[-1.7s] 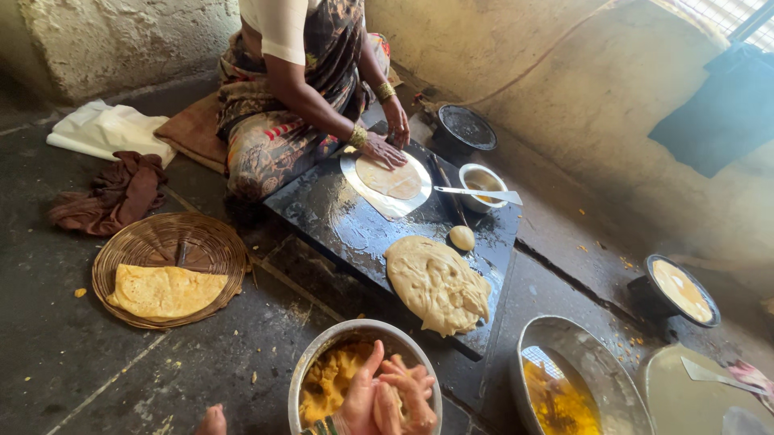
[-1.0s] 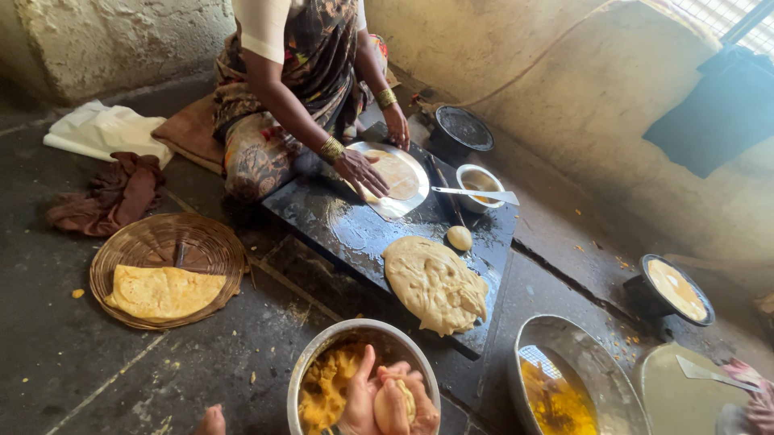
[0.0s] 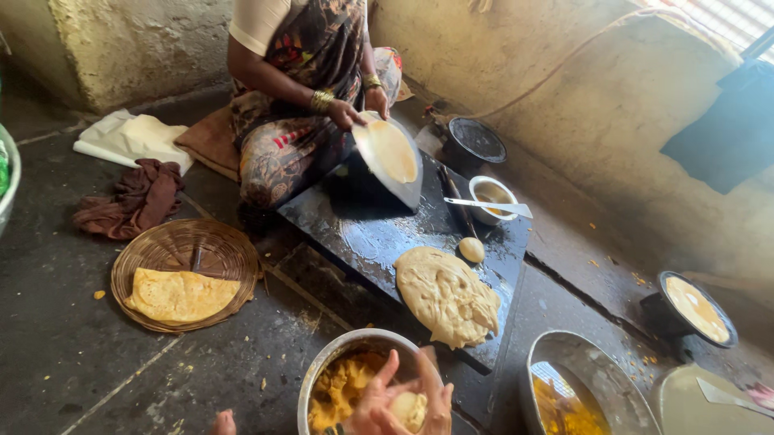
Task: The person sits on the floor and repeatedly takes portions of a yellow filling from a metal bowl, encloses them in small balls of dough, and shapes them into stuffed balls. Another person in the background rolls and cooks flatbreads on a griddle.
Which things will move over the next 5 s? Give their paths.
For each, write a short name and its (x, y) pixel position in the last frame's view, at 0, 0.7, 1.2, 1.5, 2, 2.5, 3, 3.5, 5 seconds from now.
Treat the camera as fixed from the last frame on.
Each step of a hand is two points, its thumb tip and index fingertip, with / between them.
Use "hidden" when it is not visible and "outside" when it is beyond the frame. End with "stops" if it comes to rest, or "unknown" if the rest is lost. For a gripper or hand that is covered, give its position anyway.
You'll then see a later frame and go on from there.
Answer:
round stuffed dough ball: (408, 411) (399, 415) (391, 399) (387, 396) (403, 381) (402, 391) (392, 388) (383, 323) (376, 245)
left hand: (388, 348)/(440, 380) (368, 355)/(412, 375) (373, 342)/(421, 363) (367, 340)/(417, 353) (401, 360)/(412, 363) (404, 367)/(398, 356) (388, 342)/(394, 339) (365, 291)/(387, 308) (475, 342)/(473, 312)
right hand: (382, 403)/(422, 353) (370, 402)/(407, 355) (392, 404)/(404, 368) (390, 396)/(395, 376) (414, 387)/(419, 365) (421, 377)/(421, 370) (416, 385)/(401, 378) (436, 357)/(436, 341) (512, 326)/(505, 333)

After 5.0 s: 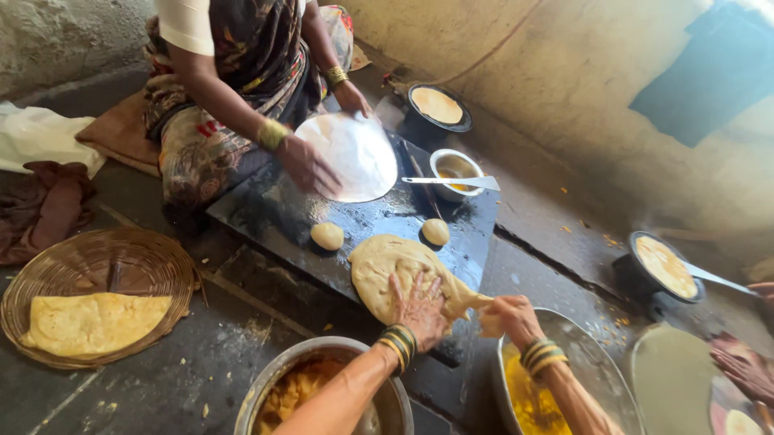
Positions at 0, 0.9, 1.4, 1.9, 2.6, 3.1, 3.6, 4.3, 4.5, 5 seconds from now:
small torn lump of dough: (491, 319) (409, 327) (403, 345) (420, 340) (415, 332) hidden hidden hidden hidden hidden
pale dough piece for wrapping: hidden hidden hidden hidden hidden hidden hidden (455, 301) (457, 310) (428, 386)
left hand: (449, 322)/(445, 290) (414, 331)/(423, 322) (399, 328)/(416, 325) (394, 329)/(389, 315) (344, 310)/(350, 305) (349, 307)/(350, 302) (393, 324)/(377, 292) (441, 322)/(442, 276) (445, 306)/(447, 289) (443, 303)/(456, 274)
right hand: (485, 300)/(479, 308) (427, 338)/(414, 334) (414, 343)/(407, 332) (434, 330)/(428, 329) (416, 325)/(421, 293) (391, 338)/(375, 312) (446, 309)/(429, 289) (460, 299)/(453, 288) (460, 304)/(450, 299) (498, 376)/(437, 378)

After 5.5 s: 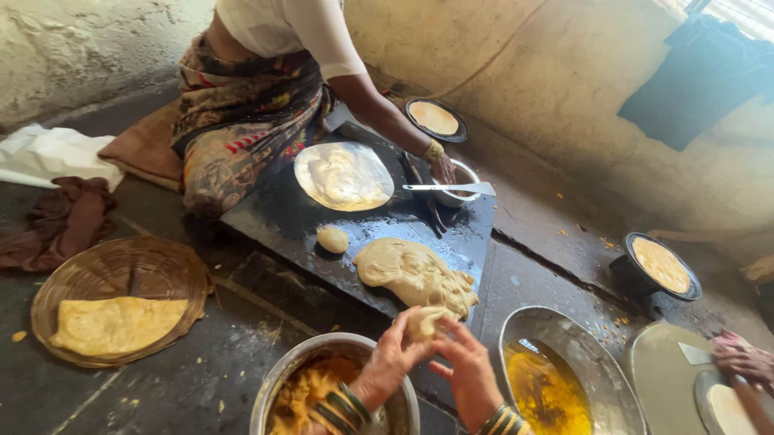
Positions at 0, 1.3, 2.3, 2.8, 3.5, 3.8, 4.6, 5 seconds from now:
pale dough piece for wrapping: (427, 324) (384, 323) (329, 301) (347, 310) (392, 333) (409, 338) (383, 352) (381, 339)
left hand: (433, 337)/(425, 313) (391, 320)/(382, 314) (344, 292)/(334, 288) (349, 306)/(355, 293) (394, 322)/(395, 317) (404, 332)/(402, 335) (382, 344)/(380, 342) (366, 317)/(376, 326)
right hand: (443, 341)/(438, 318) (399, 327)/(398, 321) (432, 300)/(429, 299) (418, 280)/(425, 274) (405, 329)/(396, 315) (414, 334)/(402, 330) (506, 371)/(520, 382) (538, 360)/(547, 347)

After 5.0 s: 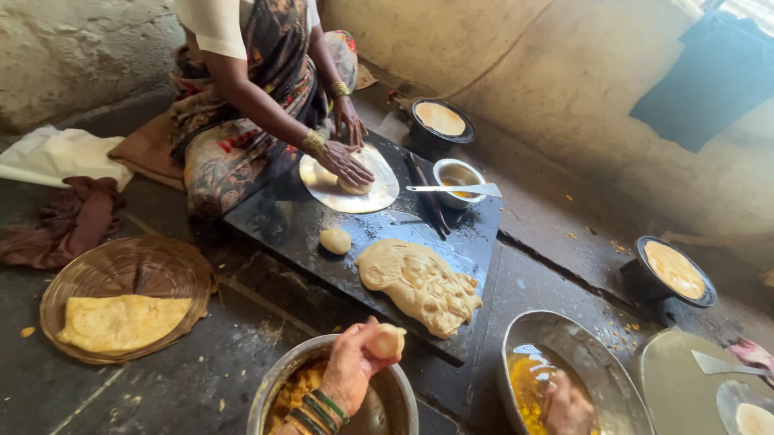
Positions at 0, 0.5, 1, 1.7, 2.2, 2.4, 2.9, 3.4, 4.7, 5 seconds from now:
pale dough piece for wrapping: (385, 342) (373, 343) (394, 337) (386, 338) (379, 348) (382, 350) (381, 360) (340, 354) (335, 323) (334, 325)
left hand: (370, 320)/(380, 328) (362, 322)/(371, 329) (391, 340)/(395, 327) (376, 320)/(385, 331) (376, 327)/(376, 336) (374, 328)/(376, 340) (376, 330)/(378, 339) (318, 310)/(353, 306) (325, 299)/(346, 303) (322, 301)/(343, 305)
right hand: (546, 367)/(555, 353) (382, 363)/(373, 363) (408, 344)/(415, 324) (414, 335)/(404, 325) (386, 351)/(391, 335) (381, 353)/(386, 331) (397, 335)/(381, 336) (349, 372)/(349, 344) (343, 380)/(332, 349) (353, 373)/(350, 359)

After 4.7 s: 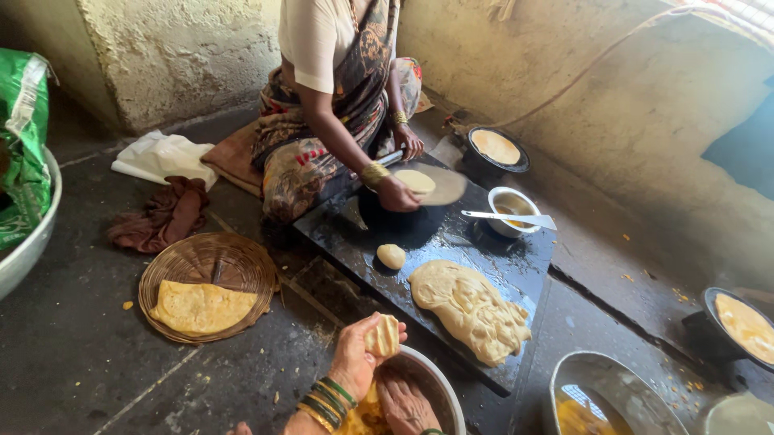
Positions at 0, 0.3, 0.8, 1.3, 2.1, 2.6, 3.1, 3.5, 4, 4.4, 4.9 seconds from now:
pale dough piece for wrapping: (382, 336) (380, 338) (389, 344) (392, 354) (401, 348) (419, 360) (413, 360) (409, 360) (403, 360) (403, 358) (407, 355)
portion of yellow filling: hidden hidden hidden hidden (437, 415) (442, 416) (444, 423) (448, 415) (433, 397) (445, 409) (436, 398)
left hand: (375, 312)/(394, 318) (371, 314)/(390, 320) (378, 320)/(398, 326) (382, 330)/(405, 338) (395, 327)/(413, 333) (413, 338)/(432, 345) (407, 337)/(424, 342) (401, 334)/(418, 338) (395, 335)/(415, 341) (398, 333)/(415, 338) (418, 352)/(422, 343)
right hand: (381, 395)/(373, 362) (391, 389)/(388, 375) (425, 402)/(424, 381) (432, 403)/(428, 382) (444, 404)/(430, 400) (439, 405)/(428, 400) (431, 415)/(429, 403) (443, 400)/(441, 388) (454, 376)/(431, 379) (453, 363)/(442, 393) (422, 404)/(428, 378)

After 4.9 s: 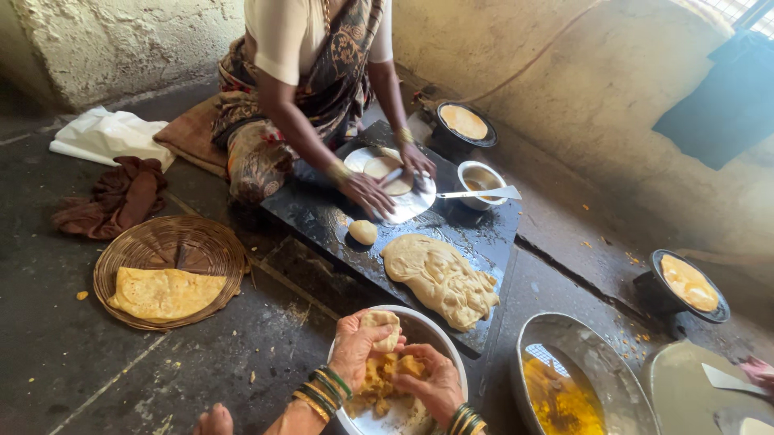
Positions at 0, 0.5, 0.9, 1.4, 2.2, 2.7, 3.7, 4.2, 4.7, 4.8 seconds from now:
portion of yellow filling: (410, 367) (410, 328) (388, 315) (386, 313) (371, 331) (371, 328) (372, 323) hidden hidden hidden
left hand: (391, 326)/(395, 316) (385, 313)/(393, 311) (373, 301)/(392, 298) (364, 296)/(395, 300) (357, 306)/(383, 311) (344, 287)/(381, 288) (362, 295)/(381, 299) (346, 279)/(387, 298) (381, 304)/(386, 308) (372, 295)/(389, 302)
right hand: (396, 375)/(402, 349) (427, 326)/(428, 313) (389, 330)/(397, 311) (389, 326)/(396, 306) (378, 335)/(380, 304) (389, 333)/(388, 308) (383, 329)/(380, 308) (390, 338)/(382, 319) (378, 350)/(371, 328) (393, 334)/(388, 316)

